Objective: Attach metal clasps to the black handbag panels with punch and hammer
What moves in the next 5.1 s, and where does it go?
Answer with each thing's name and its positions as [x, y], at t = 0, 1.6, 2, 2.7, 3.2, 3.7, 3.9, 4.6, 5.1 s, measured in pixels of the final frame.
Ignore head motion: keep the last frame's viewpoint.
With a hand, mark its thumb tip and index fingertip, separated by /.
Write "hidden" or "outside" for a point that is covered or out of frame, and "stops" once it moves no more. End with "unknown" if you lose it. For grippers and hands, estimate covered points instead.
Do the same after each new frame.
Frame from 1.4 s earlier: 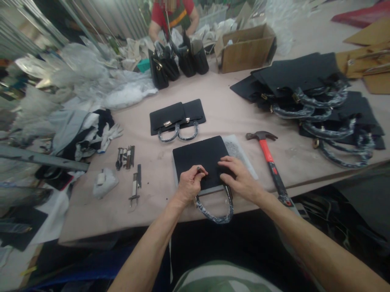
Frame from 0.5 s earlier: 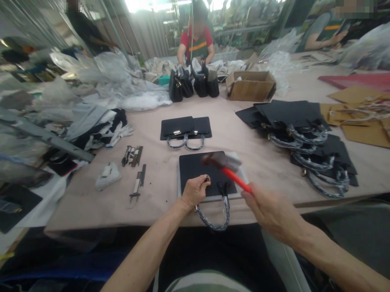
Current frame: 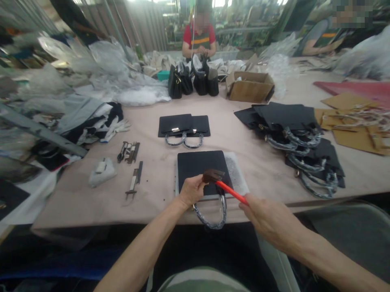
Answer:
red-handled claw hammer: [239, 197] [241, 163] stops
black handbag panel with handle: [203, 171] [297, 107] [241, 117] stops
black handbag panel with handle: [175, 126] [175, 126] [175, 126] [191, 140] [204, 165] [204, 162] [207, 163] [204, 164] [204, 165]
thin round metal punch: [204, 181] [161, 173] [165, 173] [165, 173] [164, 172] [165, 174] stops
two-pronged metal punch: [132, 184] [132, 184] [132, 184] [132, 184] [132, 184] [132, 184] [135, 171] [144, 165] [169, 166]
left hand: [205, 179]/[207, 181] [164, 174]/[166, 177] [164, 174]/[166, 173] [162, 174]/[163, 172] [162, 174]/[162, 173] [156, 175]/[156, 172] [139, 179]/[134, 178] [153, 168]/[152, 168] [179, 170]/[179, 169]
right hand: [243, 198]/[250, 207] [301, 127]/[295, 127] [190, 144]/[186, 139] [205, 158]/[202, 160] [218, 213]/[209, 208] [201, 178]/[200, 170] [199, 178]/[197, 168] [200, 183]/[195, 171] [199, 183]/[195, 171]

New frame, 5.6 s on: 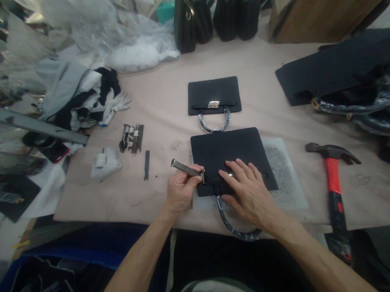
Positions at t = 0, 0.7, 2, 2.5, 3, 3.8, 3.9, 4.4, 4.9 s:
two-pronged metal punch: [187, 170] [182, 169] [183, 173] [181, 172] [181, 175] [187, 180] [190, 181] [193, 168] [197, 177]
left hand: [200, 175]/[201, 171] [194, 172]/[194, 169] [196, 177]/[196, 174] [196, 177]/[195, 174] [196, 179]/[195, 176] [202, 182]/[201, 180] [203, 182]/[203, 180] [205, 178]/[206, 175] [208, 182]/[207, 180]
right hand: [226, 191]/[220, 172] [222, 181]/[214, 176] [208, 170]/[210, 165] [208, 172]/[210, 165] [208, 172]/[209, 165] [209, 172]/[208, 165] [209, 172]/[208, 165] [221, 168]/[220, 165] [256, 193]/[256, 191]

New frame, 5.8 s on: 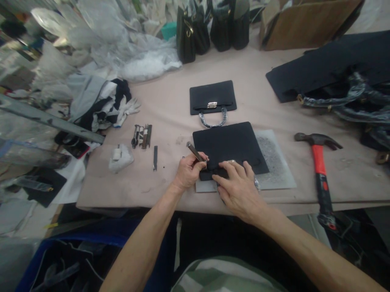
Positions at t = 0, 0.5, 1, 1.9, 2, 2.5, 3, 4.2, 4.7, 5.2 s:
red-handled claw hammer: [321, 174] [321, 174] [321, 174] [329, 147] [285, 157] [257, 175] [305, 169] stops
two-pronged metal punch: [197, 153] [197, 153] [201, 161] [208, 158] [208, 159] [207, 162] [211, 160] [228, 151] [229, 151] [235, 153]
left hand: [205, 163]/[206, 161] [204, 162]/[206, 161] [206, 166]/[208, 164] [209, 168]/[212, 166] [209, 168]/[212, 165] [209, 168]/[211, 166] [210, 168]/[213, 168] [239, 158]/[240, 157] [240, 159]/[241, 157] [247, 162]/[248, 159]
right hand: [220, 185]/[213, 178] [217, 182]/[209, 174] [222, 190]/[214, 181] [314, 155]/[312, 171] [276, 169]/[285, 180] [269, 178]/[288, 192] [298, 163]/[296, 164] [257, 164]/[253, 164] [247, 161]/[251, 159] [247, 159]/[250, 158]

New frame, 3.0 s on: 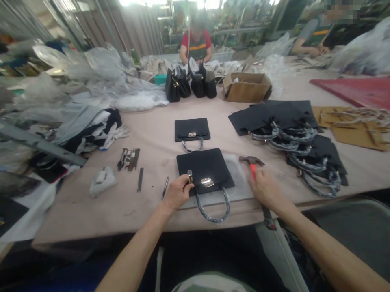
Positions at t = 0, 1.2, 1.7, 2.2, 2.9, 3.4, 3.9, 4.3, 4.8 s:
two-pronged metal punch: [191, 178] [202, 171] [203, 172] [206, 173] [206, 174] [208, 173] [210, 172] [213, 174] [215, 173]
left hand: [191, 184]/[193, 184] [211, 175]/[212, 174] [212, 176]/[213, 175] [217, 178]/[218, 175] [219, 177]/[219, 175] [219, 178]/[220, 177] [218, 178]/[221, 177] [219, 180]/[222, 178] [221, 180]/[223, 178]
right hand: [250, 177]/[250, 178] [225, 180]/[223, 180] [219, 178]/[222, 177] [219, 176]/[221, 175] [222, 174]/[221, 175] [232, 182]/[226, 182] [232, 194]/[221, 189] [233, 201]/[222, 188] [261, 196]/[263, 191]

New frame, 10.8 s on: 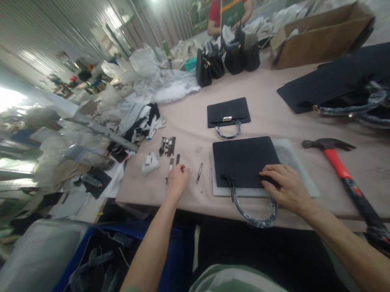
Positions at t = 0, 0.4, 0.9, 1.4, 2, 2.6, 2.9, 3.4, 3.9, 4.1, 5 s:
red-handled claw hammer: [346, 178] [346, 178] [346, 178] [346, 178] [346, 178] [346, 178] [346, 178] [343, 179] [343, 179] [357, 161] [333, 168]
flat dark metal punch: [177, 161] [177, 161] [181, 165] [191, 163] [231, 166] [236, 170] [234, 168] [242, 169] [241, 168] [242, 168] [242, 171]
left hand: [186, 169]/[184, 168] [177, 166]/[176, 166] [178, 173]/[178, 170] [198, 167]/[193, 167] [238, 170]/[237, 167] [240, 173]/[243, 170] [239, 172]/[242, 170] [243, 173]/[246, 172] stops
right hand: [262, 179]/[259, 175] [262, 179]/[258, 176] [263, 180]/[259, 177] [263, 180]/[259, 176] [262, 179]/[259, 176] [262, 179]/[259, 176] [266, 179]/[262, 175] [338, 178]/[344, 177] [329, 165]/[333, 175] [334, 160]/[332, 171] [327, 172]/[339, 187]

